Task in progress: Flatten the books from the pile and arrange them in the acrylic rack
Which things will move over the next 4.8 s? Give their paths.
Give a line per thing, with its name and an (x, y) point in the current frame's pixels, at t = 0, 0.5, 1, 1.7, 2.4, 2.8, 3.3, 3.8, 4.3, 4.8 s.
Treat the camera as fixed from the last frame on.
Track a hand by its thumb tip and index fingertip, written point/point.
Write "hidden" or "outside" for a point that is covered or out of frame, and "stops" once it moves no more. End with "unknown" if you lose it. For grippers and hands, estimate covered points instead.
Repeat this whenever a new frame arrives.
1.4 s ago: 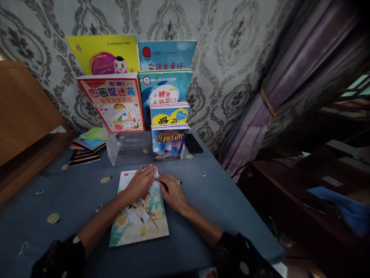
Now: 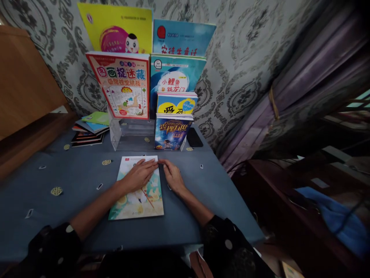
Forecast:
left hand: (152, 172)/(160, 167) (153, 188)/(162, 185) (151, 221)/(164, 213) (138, 234)/(151, 217) (114, 233)/(125, 218) (121, 209)/(135, 198) (135, 173)/(140, 165) (136, 168)/(132, 159) stops
right hand: (164, 165)/(157, 161) (162, 165)/(155, 162) (160, 169)/(154, 163) (161, 207)/(152, 192) (144, 224)/(128, 213) (141, 209)/(130, 195) (144, 173)/(139, 163) (146, 167)/(150, 157) stops

